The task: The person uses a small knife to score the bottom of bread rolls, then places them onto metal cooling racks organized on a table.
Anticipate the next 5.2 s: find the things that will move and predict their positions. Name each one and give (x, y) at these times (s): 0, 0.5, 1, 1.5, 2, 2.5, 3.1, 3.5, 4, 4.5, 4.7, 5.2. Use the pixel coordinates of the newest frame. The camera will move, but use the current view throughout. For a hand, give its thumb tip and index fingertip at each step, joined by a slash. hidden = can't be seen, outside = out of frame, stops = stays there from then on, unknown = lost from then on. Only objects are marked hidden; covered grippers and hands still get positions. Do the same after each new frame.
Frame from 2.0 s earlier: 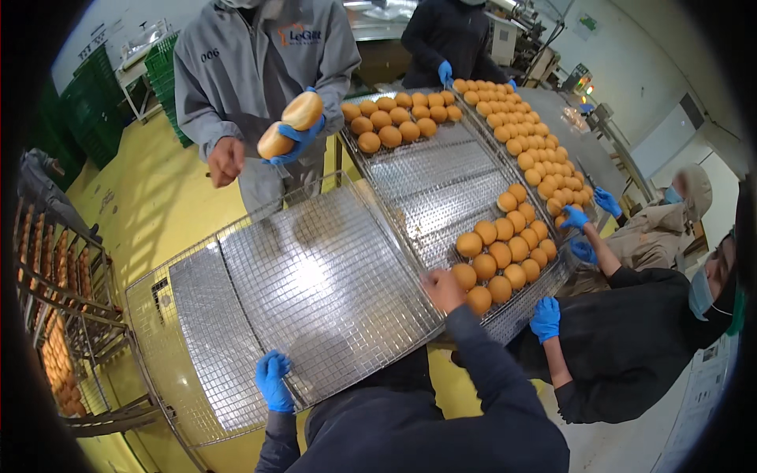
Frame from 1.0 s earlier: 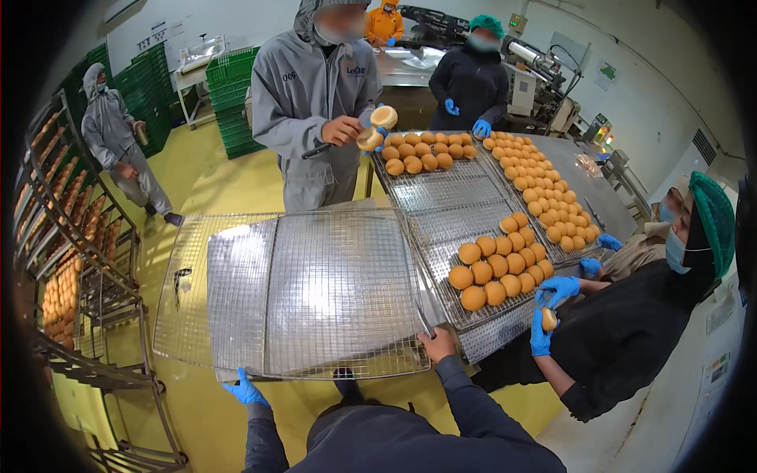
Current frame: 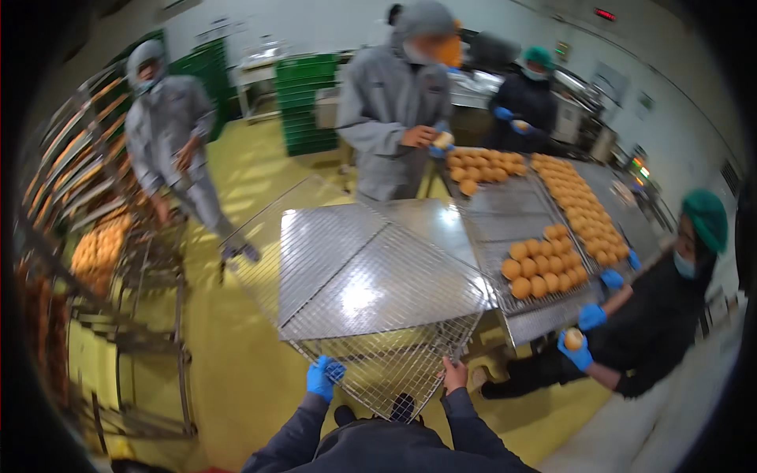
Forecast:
empty wire cooling rack: (352, 287) (369, 306) (392, 305) (401, 295) (396, 279) (396, 279) (394, 274) (399, 273) (402, 263) (413, 254) (430, 253) (475, 239)
small black-handled knife: (458, 351) (459, 400) (454, 422) (429, 402) (479, 272) (474, 271) (469, 267) (477, 264) (479, 264) (476, 265) stops
left hand: (321, 355)/(329, 358) (303, 352)/(313, 358) (327, 350)/(335, 354) (327, 352)/(331, 358) (317, 342)/(319, 351) (311, 334)/(308, 349) (314, 332)/(308, 349) (321, 335)/(316, 353) (324, 329)/(319, 344) (336, 290)/(329, 304) (366, 292)/(361, 308) (461, 279)/(465, 288)
right hand: (446, 357)/(445, 362) (442, 403)/(438, 411) (439, 423)/(433, 430) (423, 408)/(417, 415) (488, 286)/(489, 276) (485, 285)/(486, 262) (484, 276)/(487, 259) (486, 275)/(492, 254) (486, 277)/(492, 253) (484, 275)/(490, 252) stops

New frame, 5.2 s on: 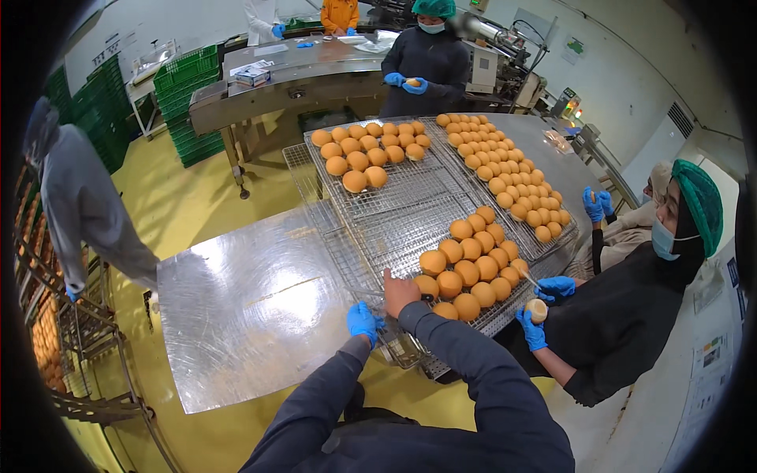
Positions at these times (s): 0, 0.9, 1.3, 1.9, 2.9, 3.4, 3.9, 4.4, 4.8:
small black-handled knife: (374, 287) (380, 296) (378, 287) hidden hidden hidden (356, 415) (323, 401) (341, 391)
wire rack full of rolls: (47, 343) (47, 343) (47, 343) (47, 343) (47, 343) (47, 343) (238, 311) (221, 310) (213, 310)
left hand: (360, 300)/(367, 308) (373, 293)/(374, 298) (379, 297)/(380, 301) (281, 423)/(288, 425) (236, 445)/(238, 444) (235, 445)/(238, 445) (167, 413)/(171, 411) (181, 414)/(183, 410) (202, 427)/(208, 423)
right hand: (389, 299)/(388, 270) (393, 307)/(394, 273) (400, 291)/(401, 273) (325, 418)/(323, 414) unknown

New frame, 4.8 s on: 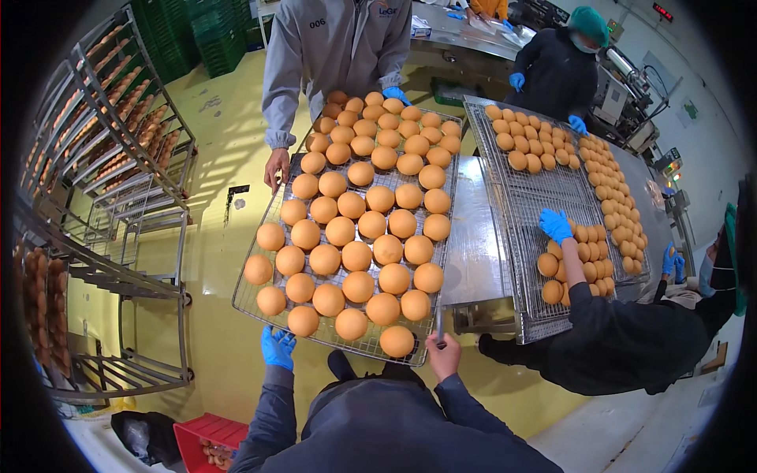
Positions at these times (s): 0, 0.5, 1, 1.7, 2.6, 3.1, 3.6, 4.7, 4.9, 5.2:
small black-handled knife: (440, 328) (480, 318) (487, 318) (510, 279) (512, 259) (498, 261) (406, 283) (366, 346) (489, 384) (613, 408)
wire rack full of rolls: (363, 207) (381, 205) (330, 176) stops
blemished round bread roll: (387, 250) (387, 250) (387, 250) (392, 240) (344, 296) (304, 330) (272, 374) hidden hidden hidden
left hand: (263, 327)/(269, 325) (278, 318)/(280, 314) (401, 260)/(399, 237) (404, 247)/(392, 225) (341, 296)/(328, 276) (306, 337)/(285, 319) (271, 381)/(255, 366) (310, 384)/(310, 383) (351, 358)/(349, 354) (364, 333)/(363, 331)
right hand: (428, 340)/(431, 338) (459, 329)/(462, 328) (472, 328)/(474, 318) (497, 293)/(496, 288) (503, 266)/(500, 264) (489, 269)/(485, 267) (402, 300)/(399, 299) (364, 372)/(363, 369) (425, 418)/(423, 415) (578, 449)/(568, 452)

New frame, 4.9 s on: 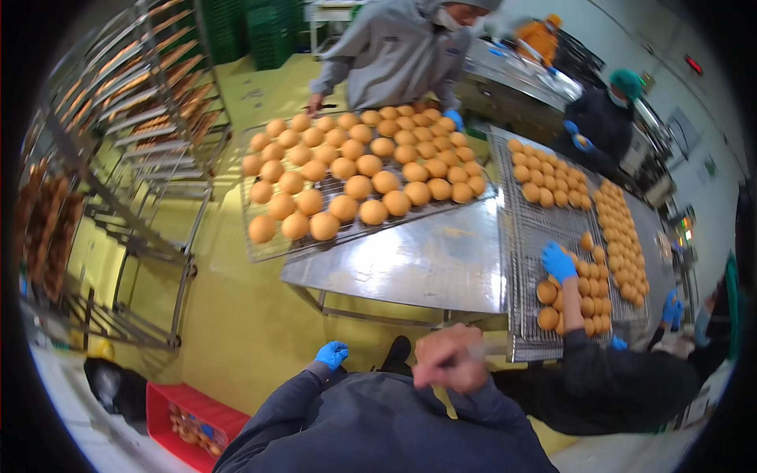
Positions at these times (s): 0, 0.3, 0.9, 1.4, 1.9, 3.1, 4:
small black-handled knife: (483, 351) (601, 384) (625, 311) (619, 273) (620, 298) (518, 293) (505, 296)
wire rack full of rolls: (361, 169) (361, 169) (361, 169) (361, 169) (361, 169) (361, 169) (387, 215)
left hand: (345, 351)/(345, 347) (364, 329)/(363, 327) (342, 268)/(342, 271) (318, 280)/(324, 287) (343, 297)/(347, 300) (393, 290)/(390, 282) (398, 295)/(398, 279)
right hand: (418, 377)/(416, 373) (566, 416)/(556, 416) (599, 310)/(599, 304) (606, 273)/(598, 270) (596, 308)/(588, 308) (501, 300)/(503, 297) (490, 311)/(497, 304)

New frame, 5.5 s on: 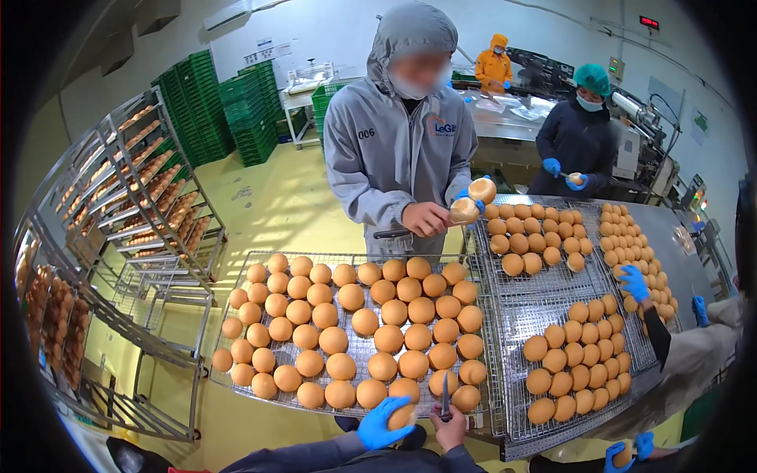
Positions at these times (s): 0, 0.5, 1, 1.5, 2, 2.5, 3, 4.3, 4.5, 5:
small black-handled knife: (446, 402) (446, 389) (429, 443) (210, 444) (143, 432) (157, 417) (310, 393) (370, 379) (381, 377) (452, 380)
round golden bread roll: (400, 415) (373, 406) (365, 388) (337, 380) (331, 377) (327, 376) (295, 351) (329, 378) (341, 381) (440, 384)
left hand: (413, 427)/(409, 400) (386, 413)/(374, 392) (374, 391)/(366, 375) (349, 382)/(346, 365) (340, 381)/(335, 362) (338, 379)/(334, 361) (286, 343)/(299, 333) (316, 359)/(340, 361) (329, 362)/(352, 366) (420, 392)/(425, 373)
right hand: (430, 415)/(436, 410) (426, 402)/(428, 401) (362, 449)/(356, 443) outside/(172, 471) unknown

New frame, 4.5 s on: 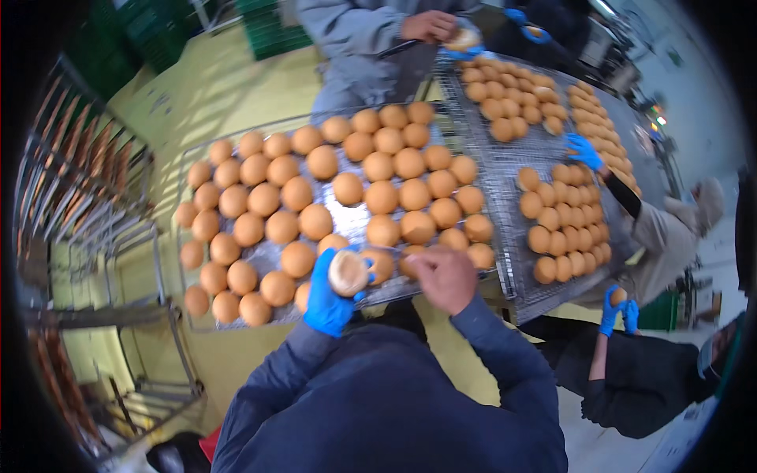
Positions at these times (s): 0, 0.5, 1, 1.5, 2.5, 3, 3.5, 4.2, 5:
small black-handled knife: (402, 254) (466, 244) (542, 164) (546, 161) (457, 258) (430, 214) (415, 232) (457, 237) (516, 158)
round golden bread roll: (348, 272) (457, 250) (534, 172) (548, 177) (535, 171) (535, 171) (535, 171) (535, 171) hidden
round golden bread roll: (325, 282) (325, 282) (325, 282) (324, 291) (329, 268) (359, 238) (359, 255) (361, 262) (493, 190)
left hand: (326, 252)/(354, 248) (440, 263)/(436, 239) (419, 245)/(415, 231) (396, 265)/(386, 242) (362, 256)/(351, 243) (313, 233)/(350, 210) (321, 240)/(352, 229) (396, 234)/(402, 223) (426, 280)/(406, 250)
right hand: (405, 274)/(412, 278) (448, 257)/(461, 236) (537, 170)/(540, 164) (540, 171)/(544, 164) (448, 272)/(441, 262) (441, 234)/(437, 234) (417, 244)/(418, 246) (445, 254)/(448, 242) (514, 172)/(523, 161)

